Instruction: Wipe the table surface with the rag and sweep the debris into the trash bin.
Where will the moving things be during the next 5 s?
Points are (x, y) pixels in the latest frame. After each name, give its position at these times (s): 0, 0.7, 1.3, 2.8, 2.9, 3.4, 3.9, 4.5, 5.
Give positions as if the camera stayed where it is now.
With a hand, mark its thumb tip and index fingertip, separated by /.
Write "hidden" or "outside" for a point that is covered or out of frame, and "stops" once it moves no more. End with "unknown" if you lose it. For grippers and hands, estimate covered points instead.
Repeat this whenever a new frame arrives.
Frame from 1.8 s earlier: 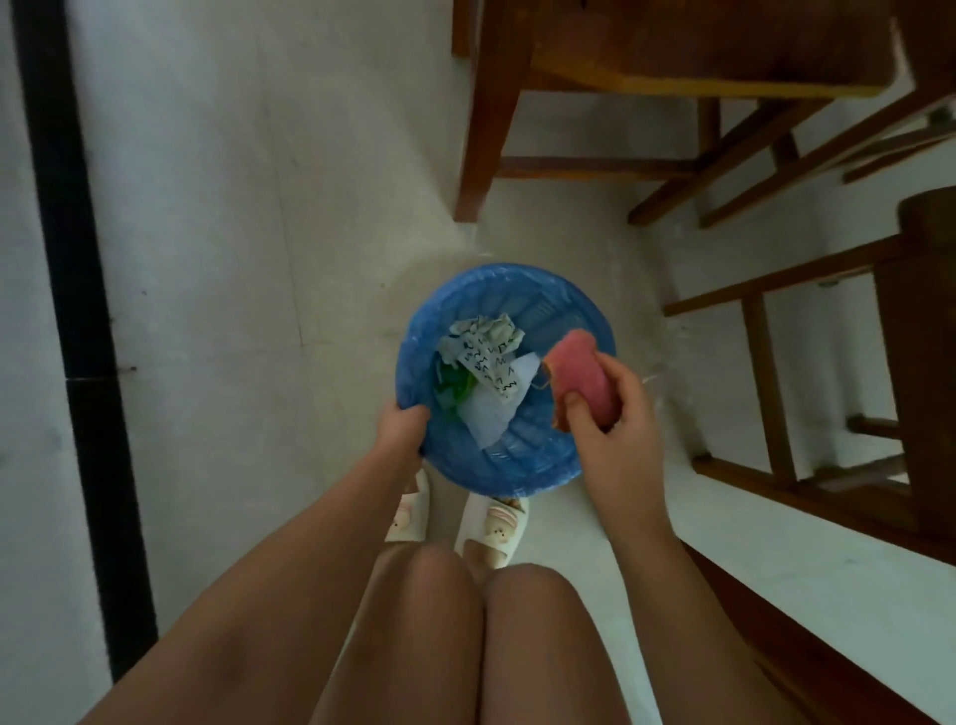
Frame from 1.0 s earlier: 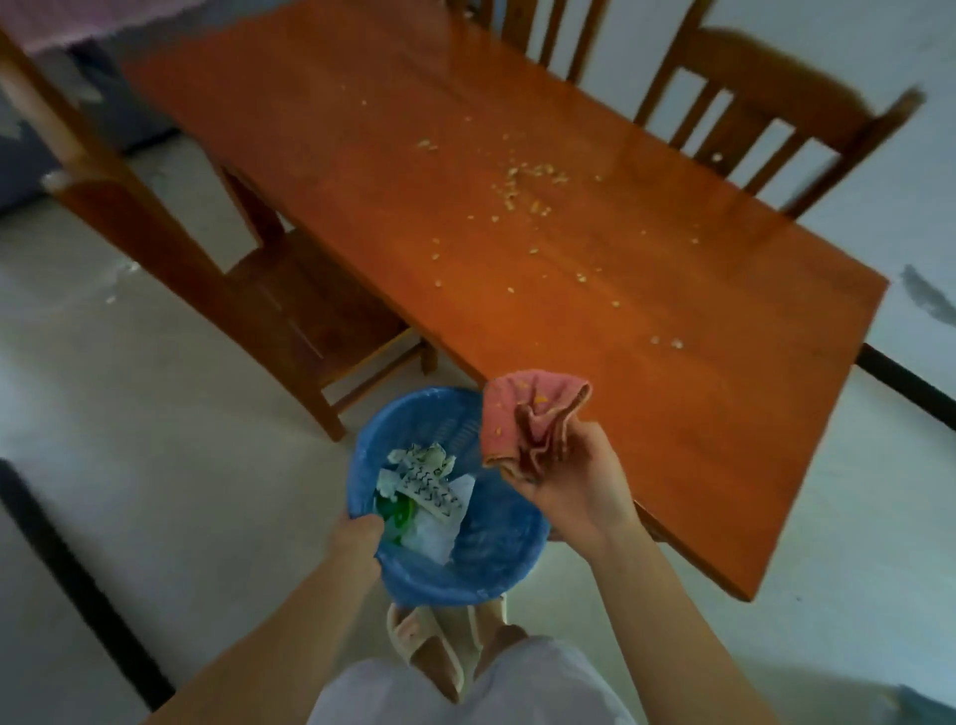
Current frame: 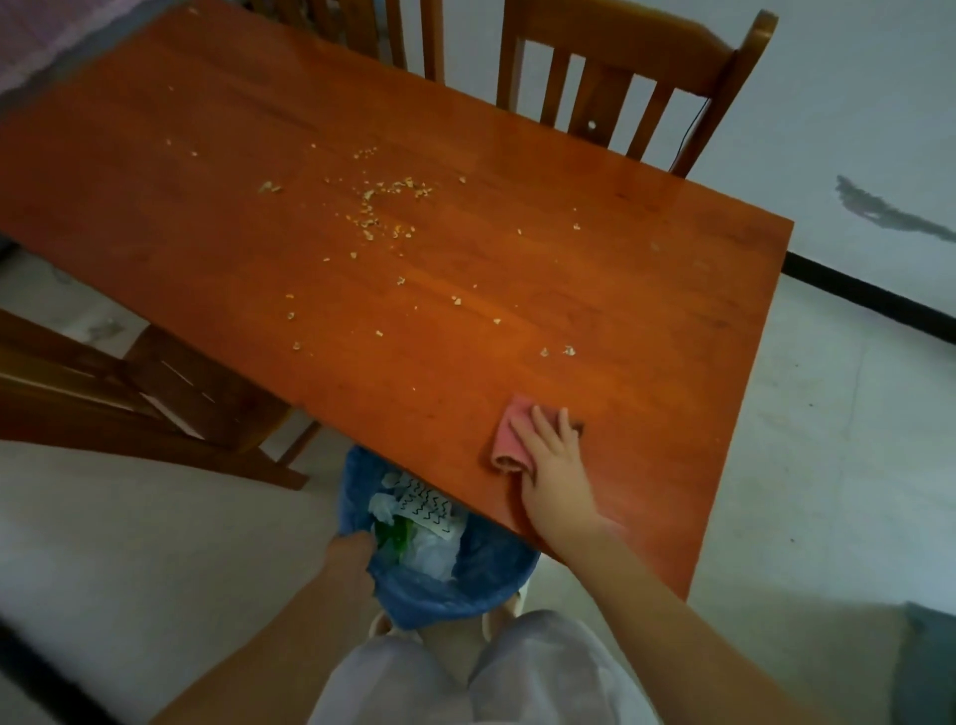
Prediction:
blue plastic trash bin: (438, 531) (458, 555) (395, 532) (378, 494) (373, 498) (368, 496) (343, 483) (312, 463) (310, 458)
pink rag: (526, 435) (698, 418) (407, 471) (567, 238) (610, 192) (477, 271) (299, 481) (432, 228) (306, 377)
left hand: (369, 556)/(367, 549) (387, 565)/(396, 554) (319, 558)/(327, 551) (328, 490)/(334, 484) (329, 486)/(334, 484) (334, 493)/(340, 484) (295, 506)/(303, 504) (251, 495)/(264, 484) (263, 482)/(275, 478)
right hand: (528, 455)/(517, 405) (715, 447)/(694, 403) (414, 473)/(402, 432) (567, 237)/(564, 212) (612, 200)/(610, 168) (487, 287)/(465, 254) (315, 499)/(285, 463) (439, 241)/(430, 203) (322, 397)/(290, 359)

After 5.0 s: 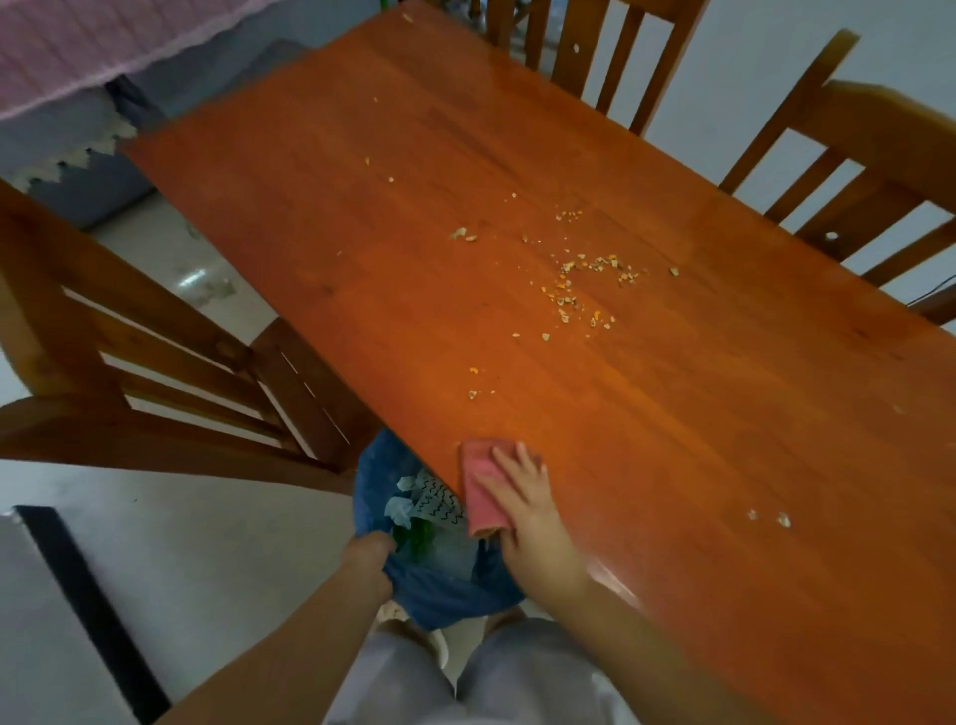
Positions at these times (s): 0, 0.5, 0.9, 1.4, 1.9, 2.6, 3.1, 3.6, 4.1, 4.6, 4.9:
blue plastic trash bin: (439, 535) (430, 523) (413, 506) (410, 498) (402, 509) (398, 485) (397, 481) (403, 501) (405, 495) (397, 493) (408, 499)
pink rag: (490, 484) (565, 377) (601, 301) (428, 432) (404, 519) (555, 302) (406, 413) (411, 427) (683, 249) (506, 313) (420, 429)
left hand: (390, 553)/(400, 548) (365, 540)/(376, 534) (358, 529)/(366, 510) (353, 522)/(362, 507) (328, 541)/(335, 518) (342, 507)/(348, 499) (346, 492)/(349, 487) (340, 529)/(354, 513) (368, 501)/(373, 487) (351, 513)/(363, 493) (340, 529)/(350, 512)
right hand: (502, 512)/(477, 460) (576, 376)/(569, 340) (605, 317)/(597, 283) (439, 452)/(410, 407) (418, 521)/(395, 487) (551, 303)/(542, 275) (418, 434)/(387, 397) (433, 423)/(406, 383) (688, 271)/(688, 233) (521, 333)/(488, 295) (438, 441)/(402, 406)

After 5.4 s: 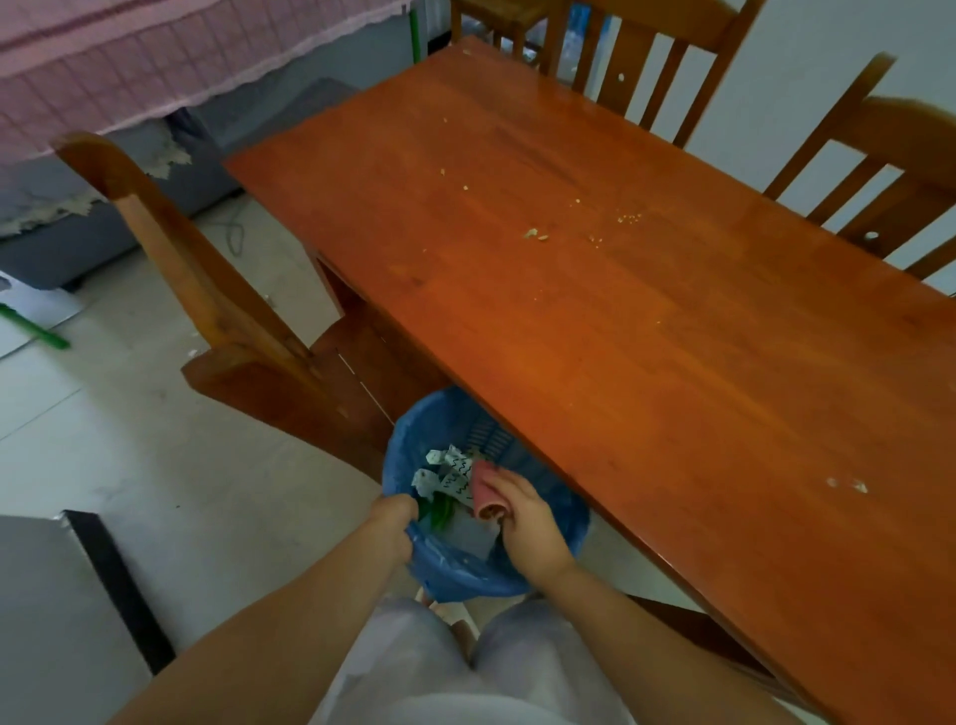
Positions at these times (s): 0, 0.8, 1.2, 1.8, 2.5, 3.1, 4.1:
blue plastic trash bin: (481, 498) (484, 478) (486, 475) (471, 467) (461, 454) (464, 445) (472, 456)
pink rag: (490, 490) (714, 285) (555, 394) (640, 255) (686, 185) (532, 315) (510, 318)
left hand: (407, 530)/(405, 513) (421, 501)/(433, 492) (426, 500)/(437, 489) (413, 492)/(421, 483) (420, 456)/(429, 455) (416, 441)/(422, 440) (424, 455)/(424, 457)
right hand: (512, 514)/(480, 474) (716, 306)/(711, 268) (576, 422)/(544, 365) (657, 273)/(651, 225) (687, 198)/(694, 169) (558, 324)/(524, 300) (534, 330)/(501, 314)

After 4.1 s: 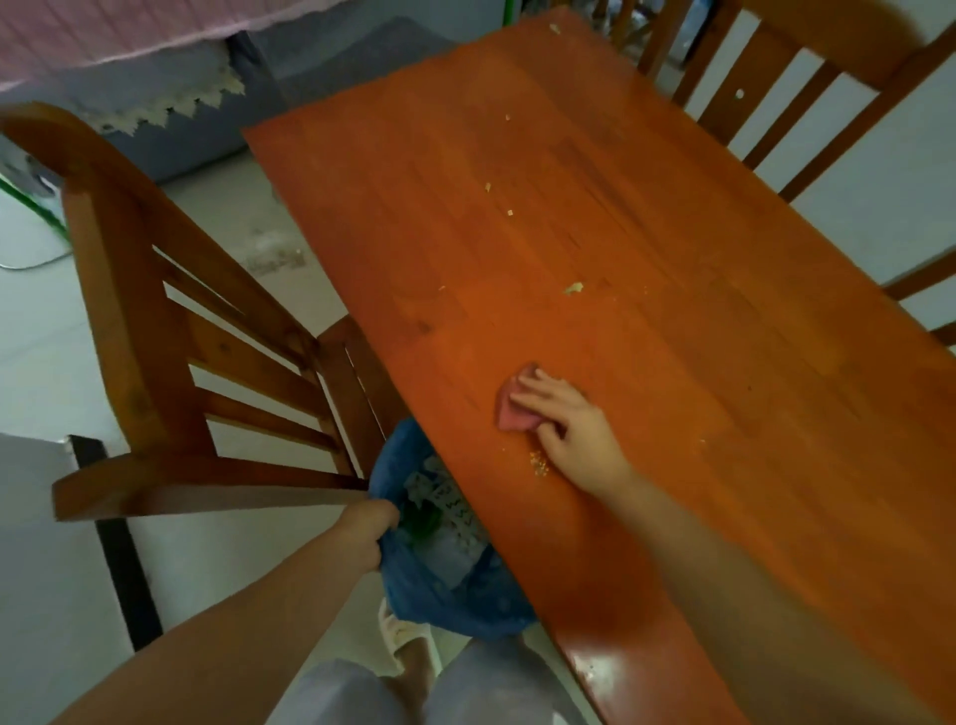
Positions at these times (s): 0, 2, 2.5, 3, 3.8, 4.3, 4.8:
blue plastic trash bin: (445, 538) hidden hidden (426, 518) (440, 551) (434, 532) (443, 542)
pink rag: (521, 401) (491, 174) (480, 354) (444, 331) (517, 422) (407, 265) (433, 448)
right hand: (546, 421)/(511, 393) (514, 176)/(487, 163) (510, 350)/(465, 342) (478, 328)/(436, 320) (550, 435)/(519, 402) (437, 272)/(401, 248) (463, 446)/(424, 444)

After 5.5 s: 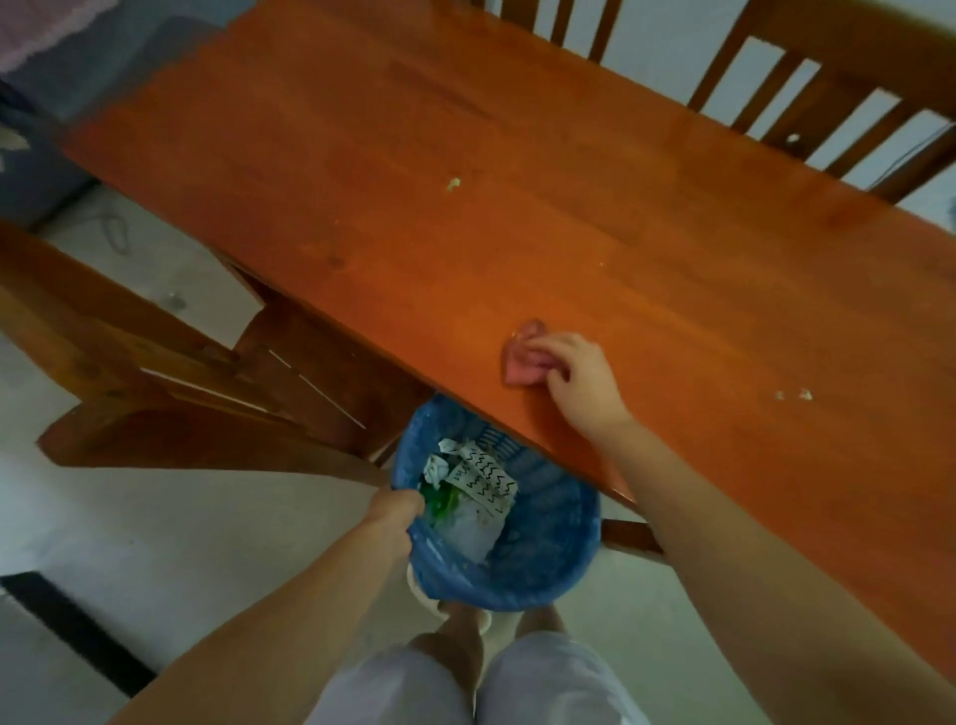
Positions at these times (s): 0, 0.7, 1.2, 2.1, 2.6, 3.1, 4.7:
blue plastic trash bin: (496, 505) (578, 561) (645, 663) outside outside outside outside
pink rag: (527, 354) (631, 430) (729, 637) outside outside outside (807, 180)
left hand: (417, 522)/(427, 509) (509, 609)/(506, 582) (557, 721)/(557, 681) outside outside outside outside
right hand: (555, 368)/(528, 341) (665, 450)/(634, 414) (764, 669)/(732, 618) outside outside outside (810, 199)/(800, 199)

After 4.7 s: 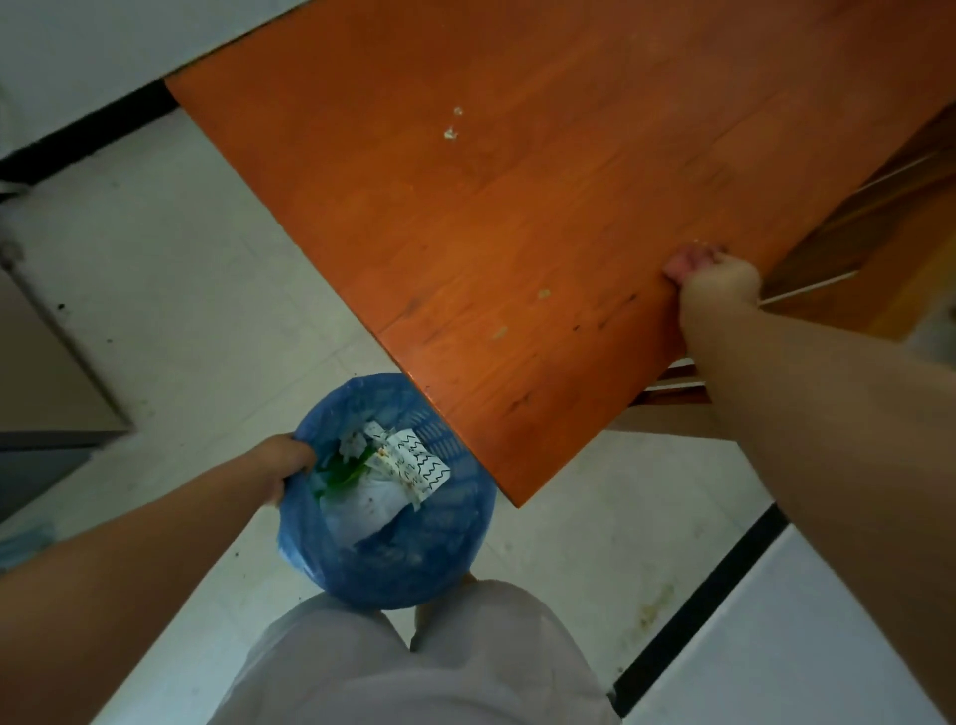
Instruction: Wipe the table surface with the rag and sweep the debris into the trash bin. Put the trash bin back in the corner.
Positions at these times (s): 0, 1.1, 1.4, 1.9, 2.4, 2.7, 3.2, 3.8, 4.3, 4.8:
blue plastic trash bin: (387, 490) (367, 459) (365, 459) (349, 434) (332, 448) (331, 463) (294, 494) (406, 681) outside outside
pink rag: (693, 265) (590, 244) (379, 418) (510, 199) (401, 347) (526, 366) (524, 381) (524, 381) hidden hidden
left hand: (299, 474)/(315, 457) (271, 476)/(273, 454) (274, 478)/(275, 452) (253, 473)/(259, 444) (233, 485)/(241, 453) (228, 496)/(238, 466) (157, 531)/(200, 488) (287, 663)/(337, 608) outside outside
right hand: (667, 262)/(669, 263) (586, 261)/(603, 239) (405, 433)/(381, 393) (493, 200)/(514, 187) (426, 351)/(408, 307) (530, 389)/(549, 350) (403, 529)/(458, 497) outside outside outside

